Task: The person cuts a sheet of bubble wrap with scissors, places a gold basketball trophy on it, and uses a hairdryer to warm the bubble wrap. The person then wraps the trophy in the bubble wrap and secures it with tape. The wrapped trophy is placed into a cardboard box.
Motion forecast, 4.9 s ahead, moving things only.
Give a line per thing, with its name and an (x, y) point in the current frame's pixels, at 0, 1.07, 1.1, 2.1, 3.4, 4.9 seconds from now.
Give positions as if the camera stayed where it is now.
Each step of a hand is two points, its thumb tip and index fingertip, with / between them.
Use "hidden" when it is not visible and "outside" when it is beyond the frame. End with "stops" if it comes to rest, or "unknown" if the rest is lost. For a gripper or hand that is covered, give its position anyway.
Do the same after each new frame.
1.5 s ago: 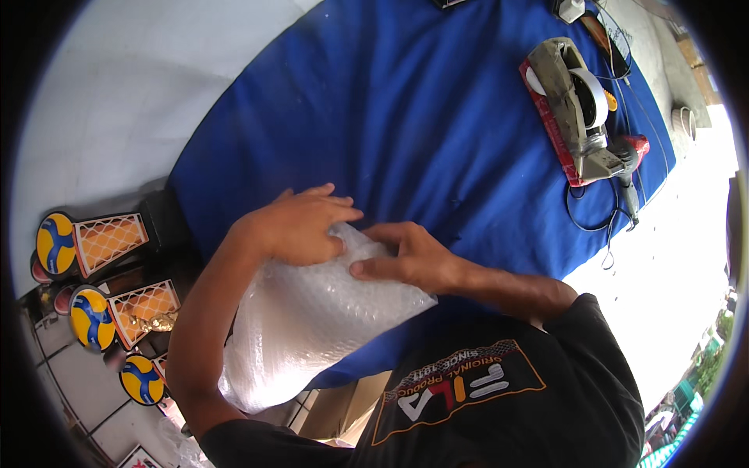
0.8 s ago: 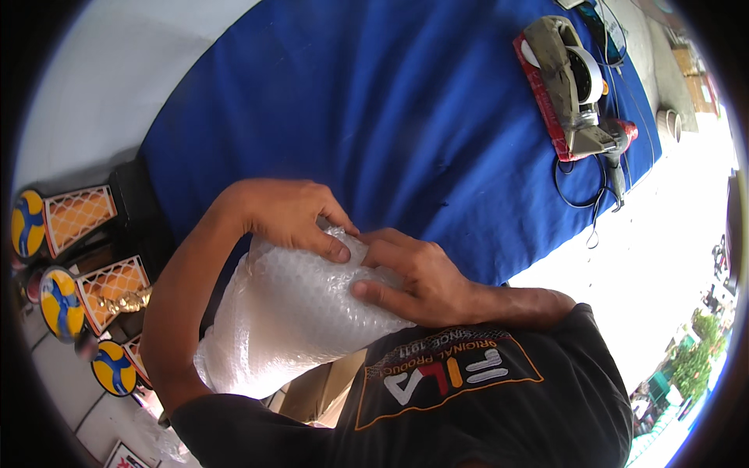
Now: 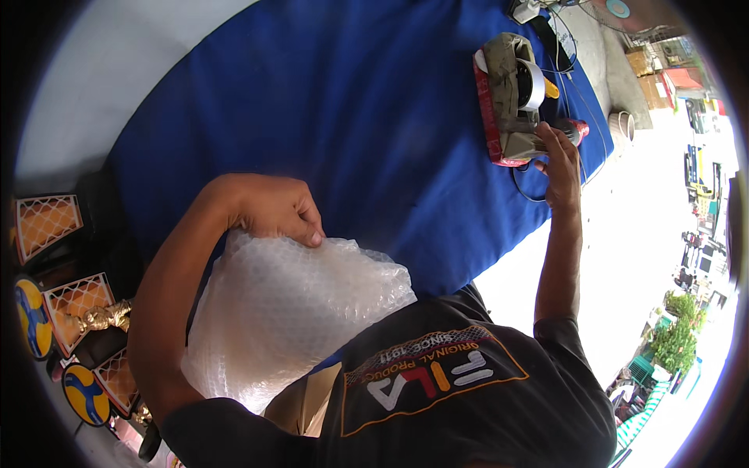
bubble-wrapped trophy: (287, 314) (281, 315) (281, 316) (325, 311) (340, 323) (346, 311)
left hand: (319, 246)/(315, 242) (314, 244)/(312, 249) (314, 245)/(312, 250) (240, 282)/(280, 246) (341, 248)/(351, 253) (332, 231)/(338, 216)
right hand: (547, 123)/(535, 127) (330, 242)/(346, 238) (330, 239)/(343, 240) (392, 320)/(342, 249) (379, 229)/(371, 225) (497, 172)/(502, 177)

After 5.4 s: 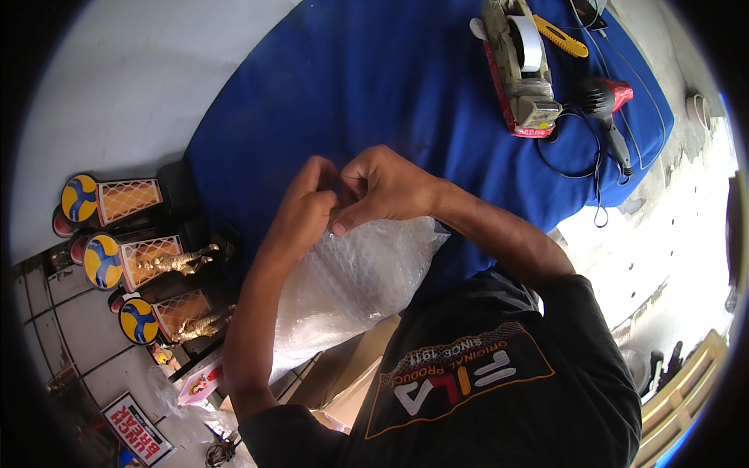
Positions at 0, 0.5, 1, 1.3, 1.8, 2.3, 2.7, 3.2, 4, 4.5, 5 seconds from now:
bubble-wrapped trophy: (345, 283) (349, 279) (331, 268) (330, 279) (331, 287) (335, 297) (324, 301) (322, 293) (315, 296) (325, 287) (333, 286)
strip of clear tape: hidden hidden hidden hidden (557, 124) (514, 137) hidden hidden hidden hidden hidden
strip of clear tape: hidden hidden hidden hidden hidden hidden hidden hidden hidden (564, 103) (510, 156)
left hand: (335, 199)/(337, 183) (356, 221)/(334, 194) (407, 299)/(389, 286) (405, 294)/(391, 287) (415, 292)/(409, 288) (403, 279)/(389, 259) (407, 283)/(403, 254) (411, 296)/(385, 263) (379, 296)/(372, 250) (384, 243)/(369, 243) (341, 247)/(359, 236)
right hand: (346, 224)/(379, 205) (366, 191)/(372, 181) (416, 174)/(420, 146) (548, 88)/(559, 87) (578, 138)/(573, 147) (524, 133)/(525, 137) (412, 265)/(442, 266) (424, 279)/(429, 288) (552, 103)/(565, 97) (573, 116)/(567, 105) (504, 170)/(523, 177)

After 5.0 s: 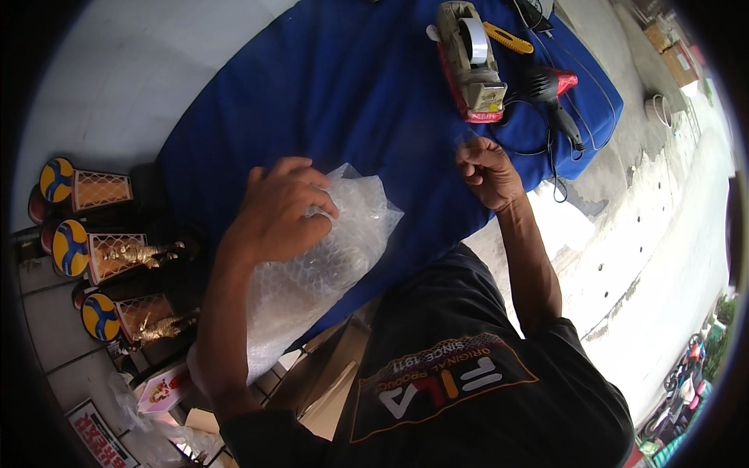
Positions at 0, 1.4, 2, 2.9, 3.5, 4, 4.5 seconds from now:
bubble-wrapped trophy: (298, 269) (295, 255) (298, 212) (306, 224) (298, 231) stops
left hand: (306, 227)/(324, 219) (265, 201)/(274, 199) (362, 212)/(305, 148) (354, 150)/(335, 135) (334, 145)/(334, 151) stops
right hand: (461, 151)/(478, 157) (362, 251)/(367, 254) (397, 144)/(388, 119) (380, 169)/(381, 145) (373, 167)/(369, 142) (501, 71)/(497, 79) (464, 145)/(485, 157)

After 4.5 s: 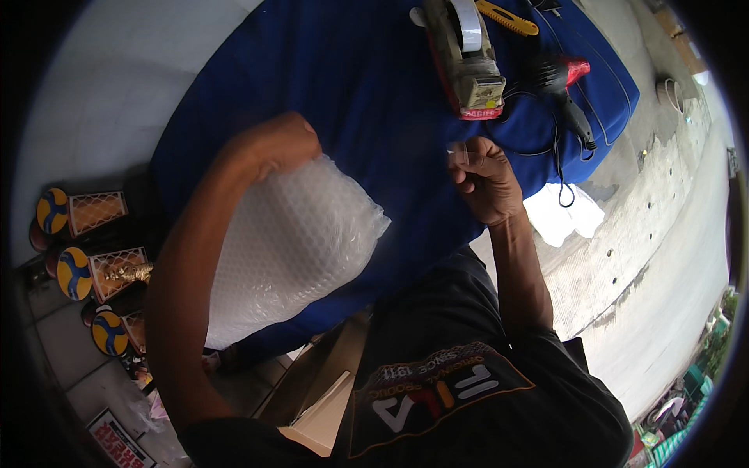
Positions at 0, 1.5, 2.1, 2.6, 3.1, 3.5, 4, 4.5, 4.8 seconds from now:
bubble-wrapped trophy: (287, 248) (299, 254) (294, 261) (283, 268) (272, 259) (182, 313) (90, 345) (124, 426) (124, 443)
left hand: (309, 156)/(314, 161) (324, 167)/(327, 173) (319, 162)/(318, 178) (348, 174)/(337, 147) (221, 317)/(213, 350) (265, 389)/(214, 335) (165, 440)/(63, 344) unknown
right hand: (455, 148)/(481, 161) (512, 91)/(505, 88) (336, 170)/(362, 167) (358, 185)/(367, 183) (319, 186)/(313, 162) (368, 175)/(316, 140) (65, 321)/(35, 202) (87, 386)/(65, 367) unknown

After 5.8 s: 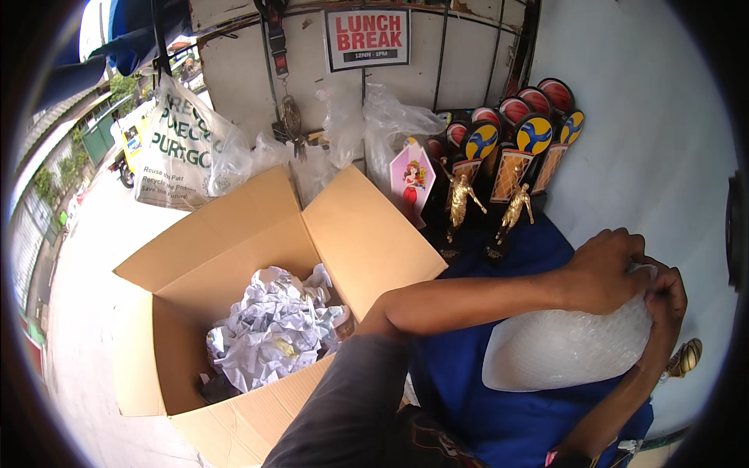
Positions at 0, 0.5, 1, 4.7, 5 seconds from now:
bubble-wrapped trophy: (573, 339) (577, 331) (625, 334) outside outside
left hand: (641, 274)/(629, 267) (642, 275)/(634, 279) (670, 295)/(660, 298) outside outside
right hand: (656, 287)/(650, 284) (594, 455)/(600, 454) outside outside outside

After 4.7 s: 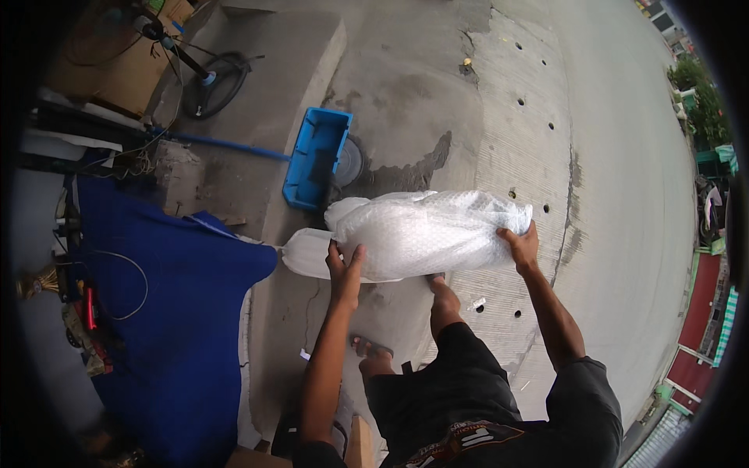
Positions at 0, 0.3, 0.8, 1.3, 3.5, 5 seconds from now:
bubble-wrapped trophy: (431, 234) (410, 174) (393, 176) (401, 173) hidden hidden
left hand: (361, 246)/(339, 233) (359, 182)/(349, 186) (356, 201)/(341, 203) (389, 259)/(382, 266) unknown
right hand: (500, 229)/(514, 216) (453, 175)/(472, 170) (421, 178)/(438, 175) (494, 305)/(500, 308) unknown

